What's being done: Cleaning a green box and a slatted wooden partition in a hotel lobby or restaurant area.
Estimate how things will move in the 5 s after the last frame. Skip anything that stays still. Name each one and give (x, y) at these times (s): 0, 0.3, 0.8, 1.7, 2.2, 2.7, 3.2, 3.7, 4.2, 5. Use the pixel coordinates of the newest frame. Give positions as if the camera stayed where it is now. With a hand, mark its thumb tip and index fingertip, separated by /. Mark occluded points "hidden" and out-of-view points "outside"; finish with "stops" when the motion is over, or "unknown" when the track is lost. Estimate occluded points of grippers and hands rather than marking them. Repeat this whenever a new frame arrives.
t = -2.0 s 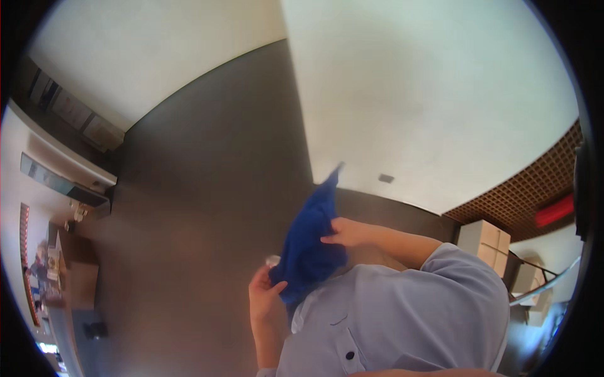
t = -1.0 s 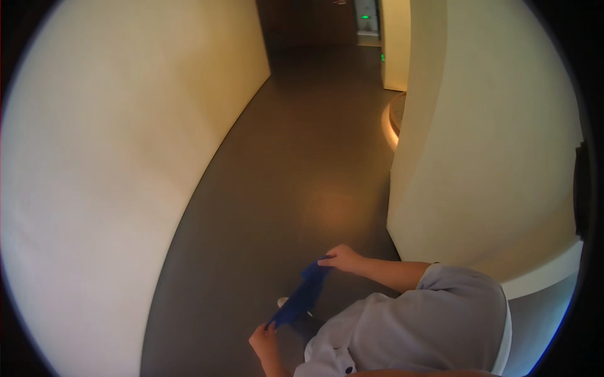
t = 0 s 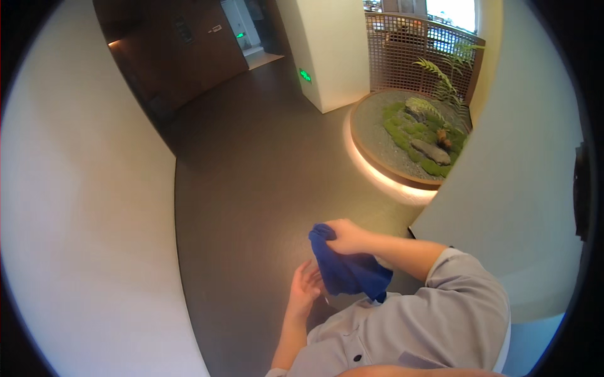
blue cleaning cloth: (345, 269) (261, 114) (247, 72) (257, 42) (271, 33) (294, 18) (311, 7) (313, 1) stops
left hand: (320, 287)/(310, 261) (257, 123)/(262, 128) (237, 63)/(245, 65) (251, 46)/(253, 45) (267, 34)/(269, 34) (288, 25)/(290, 26) (307, 5)/(306, 2) (312, 5)/(311, 1) stops
right hand: (322, 246)/(318, 231) (263, 102)/(262, 90) (255, 80)/(248, 80) (258, 39)/(259, 40) (274, 31)/(272, 30) (295, 16)/(296, 16) (310, 5)/(312, 4) stops

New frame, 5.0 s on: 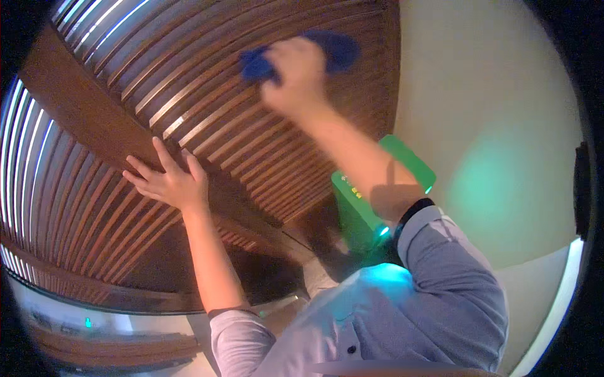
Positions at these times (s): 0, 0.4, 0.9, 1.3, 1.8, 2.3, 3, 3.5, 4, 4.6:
blue cleaning cloth: (298, 54) (242, 93) (306, 59) (296, 81) (270, 90) (266, 94) (314, 74) (313, 76) (268, 112) (234, 136)
left hand: (184, 148)/(155, 136) (182, 150)/(150, 140) (181, 148)/(150, 139) (179, 150)/(150, 141) (179, 148)/(154, 133) (174, 155)/(153, 136) (187, 146)/(162, 134) (192, 145)/(155, 142) (184, 146)/(153, 139) (179, 158)/(154, 140)
right hand: (264, 85)/(264, 61) (228, 121)/(217, 97) (283, 81)/(286, 56) (280, 112)/(271, 85) (248, 114)/(249, 81) (249, 119)/(240, 91) (275, 94)/(279, 70) (312, 95)/(300, 71) (253, 138)/(250, 110) (215, 166)/(208, 143)

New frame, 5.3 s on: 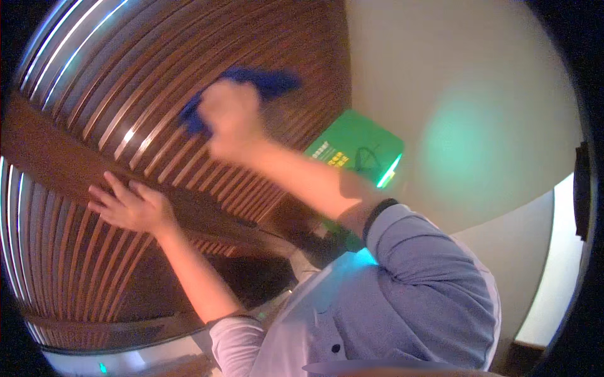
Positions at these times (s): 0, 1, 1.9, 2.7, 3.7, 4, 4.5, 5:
blue cleaning cloth: (236, 92) (316, 46) (216, 145) (318, 55) (236, 57) (72, 53) outside (127, 65)
left hand: (132, 177)/(107, 168) (140, 169)/(107, 168) (148, 181)/(121, 164) (138, 177)/(110, 172) (160, 185)/(134, 174) (157, 181)/(131, 171) (154, 182)/(127, 173) (151, 188)/(123, 178)
right hand: (217, 127)/(210, 109) (302, 47)/(317, 38) (207, 170)/(197, 145) (306, 63)/(317, 43) (203, 70)/(202, 30) unknown

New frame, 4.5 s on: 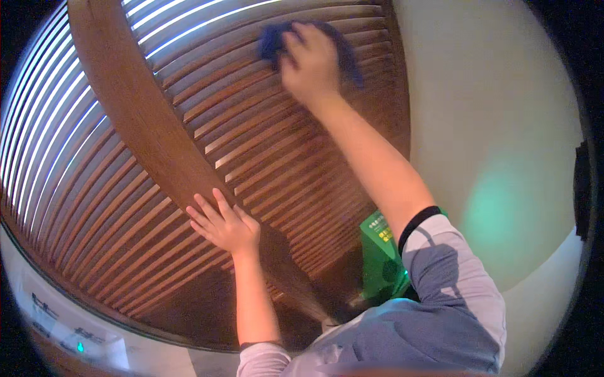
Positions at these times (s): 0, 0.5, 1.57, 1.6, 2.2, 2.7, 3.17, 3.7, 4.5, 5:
blue cleaning cloth: (306, 49) (247, 95) (352, 88) (339, 94) (385, 78) (368, 99) (299, 134) (298, 147) (348, 122) (291, 181)
left hand: (233, 207)/(213, 188) (228, 211)/(207, 192) (234, 201)/(213, 184) (233, 202)/(212, 185) (228, 208)/(206, 192) (230, 206)/(208, 190) (229, 208)/(205, 193) (228, 209)/(201, 197) stops
right hand: (278, 60)/(278, 41) (230, 111)/(219, 95) (336, 97)/(339, 78) (319, 110)/(317, 89) (369, 81)/(373, 65) (356, 108)/(355, 88) (280, 155)/(268, 132) (280, 166)/(271, 147) (335, 131)/(332, 108) (278, 199)/(263, 180)

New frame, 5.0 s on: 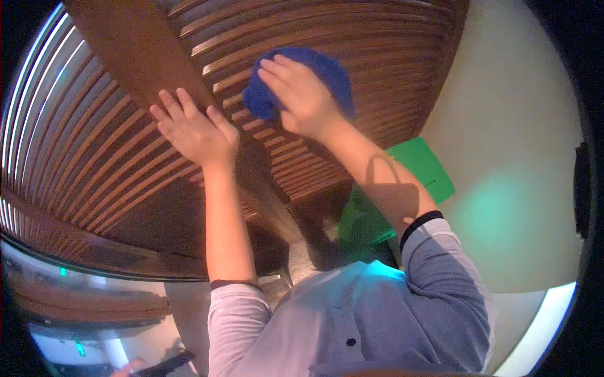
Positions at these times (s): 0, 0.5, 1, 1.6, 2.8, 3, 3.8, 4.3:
blue cleaning cloth: (299, 82) (304, 83) (389, 62) (326, 88) (279, 102) (305, 110) (288, 120) (286, 118)
left hand: (212, 105)/(181, 87) (220, 107)/(184, 91) (225, 101)/(183, 91) (232, 96)/(180, 89) (231, 111)/(191, 87) (226, 112)/(194, 90) (275, 155)/(268, 140) (259, 149)/(254, 127)
right hand: (276, 100)/(262, 71) (275, 98)/(263, 67) (377, 67)/(377, 42) (304, 102)/(290, 81) (252, 118)/(243, 96) (291, 123)/(275, 99) (273, 123)/(275, 106) (273, 139)/(264, 113)

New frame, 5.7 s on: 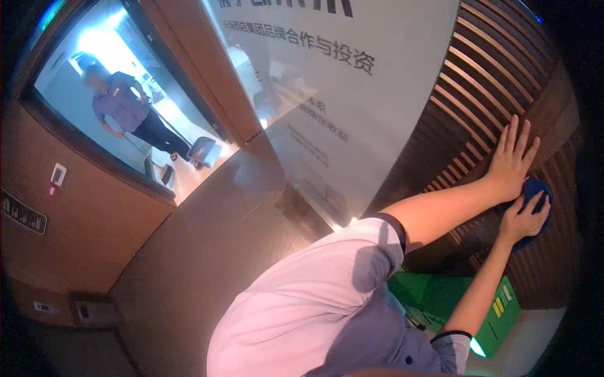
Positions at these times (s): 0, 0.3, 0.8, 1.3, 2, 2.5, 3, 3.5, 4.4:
blue cleaning cloth: (532, 209) (531, 207) (551, 249) (536, 204) (534, 195) (553, 241) (560, 280) (547, 225) hidden
left hand: (528, 174)/(533, 135) (521, 169)/(534, 135) (518, 163)/(529, 127) (521, 166)/(530, 130) (519, 157)/(522, 116) (520, 151)/(522, 110) (518, 146)/(521, 107) (519, 152)/(524, 113) (520, 152)/(520, 110)
right hand: (526, 196)/(543, 189) (521, 203)/(535, 183) (548, 246)/(555, 231) (526, 198)/(533, 181) (522, 192)/(526, 177) (547, 251)/(554, 238) unknown

